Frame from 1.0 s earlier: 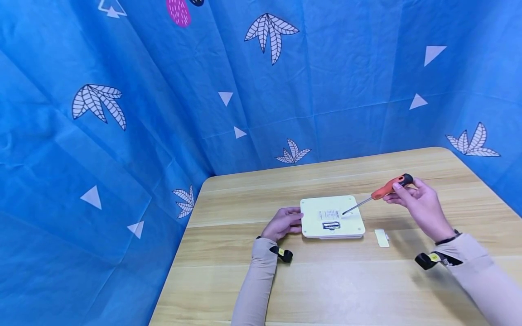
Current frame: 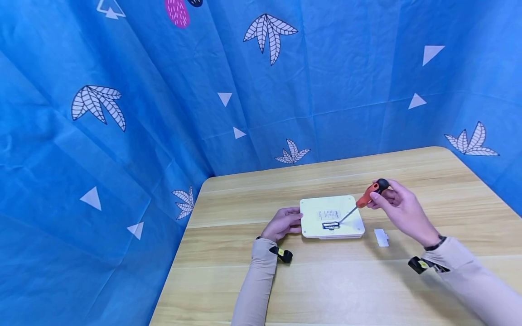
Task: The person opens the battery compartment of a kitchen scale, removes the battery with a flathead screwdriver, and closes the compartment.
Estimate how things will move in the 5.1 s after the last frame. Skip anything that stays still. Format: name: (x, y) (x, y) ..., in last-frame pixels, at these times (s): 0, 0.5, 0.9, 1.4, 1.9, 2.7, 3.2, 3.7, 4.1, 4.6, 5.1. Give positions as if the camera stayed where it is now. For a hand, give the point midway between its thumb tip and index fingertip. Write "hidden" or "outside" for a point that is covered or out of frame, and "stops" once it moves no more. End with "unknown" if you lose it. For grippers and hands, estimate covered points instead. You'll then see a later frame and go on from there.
orange and black screwdriver: (365, 199) (367, 202) (380, 204) (379, 208) (380, 209) (380, 209) (383, 207) (379, 205) (374, 205) (368, 205) (365, 206)
right hand: (370, 193) (372, 196) (389, 199) (390, 201) (392, 204) (393, 203) (396, 202) (390, 198) (382, 199) (373, 199) (368, 201)

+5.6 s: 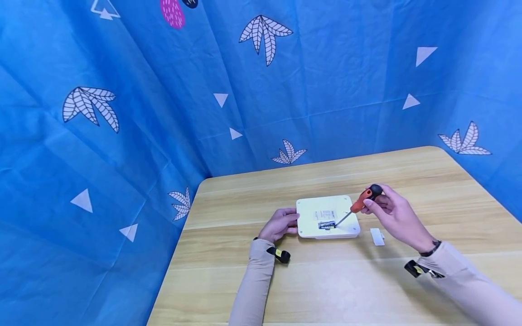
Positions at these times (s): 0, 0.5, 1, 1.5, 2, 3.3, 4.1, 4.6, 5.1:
orange and black screwdriver: (359, 205) (368, 203) (374, 209) (376, 213) (373, 206) (373, 204) (368, 206) (374, 203) (401, 191)
right hand: (363, 200) (376, 197) (385, 204) (386, 209) (383, 201) (381, 200) (376, 201) (384, 198) (411, 187)

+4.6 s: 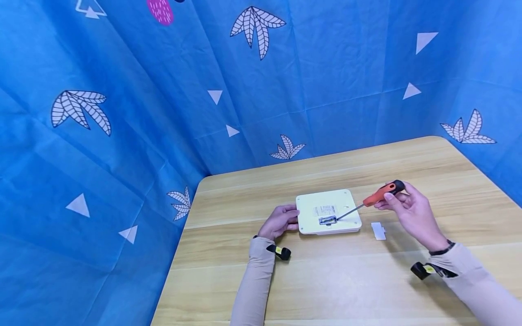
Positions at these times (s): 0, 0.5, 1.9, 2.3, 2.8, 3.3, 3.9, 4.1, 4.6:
orange and black screwdriver: (373, 199) (399, 187) (402, 206) (402, 214) (402, 221) (402, 225) (398, 222) stops
right hand: (383, 193) (411, 182) (399, 209) (394, 222) (397, 233) (394, 236) (390, 220) (380, 210) (347, 208)

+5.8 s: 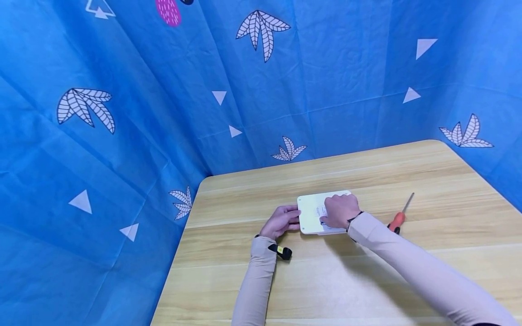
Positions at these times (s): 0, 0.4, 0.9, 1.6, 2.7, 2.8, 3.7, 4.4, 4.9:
right hand: (325, 218) (325, 218) (325, 218) (327, 217) (346, 207) (348, 206) (370, 192) (375, 194) (375, 196)

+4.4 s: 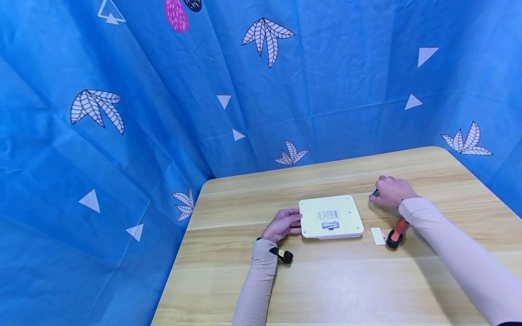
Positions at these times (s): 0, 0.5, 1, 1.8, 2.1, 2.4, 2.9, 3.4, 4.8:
right hand: (375, 198) (375, 200) (376, 201) (370, 197) (360, 199) (352, 203) (341, 211) (332, 219) (326, 224)

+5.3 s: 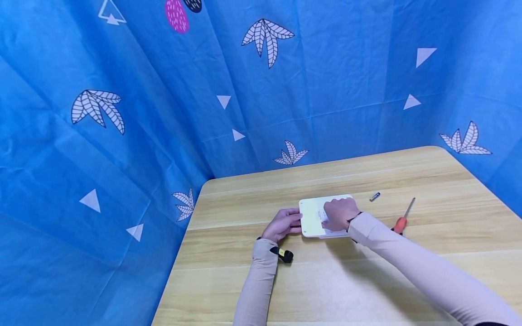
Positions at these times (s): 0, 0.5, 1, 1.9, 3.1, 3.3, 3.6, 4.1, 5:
small dark battery: hidden hidden hidden hidden (335, 226) (337, 223) (338, 221) (340, 222) (352, 210)
right hand: (325, 223) (325, 222) (327, 225) (331, 230) (330, 231) (331, 228) (336, 229) (337, 229) (349, 218)

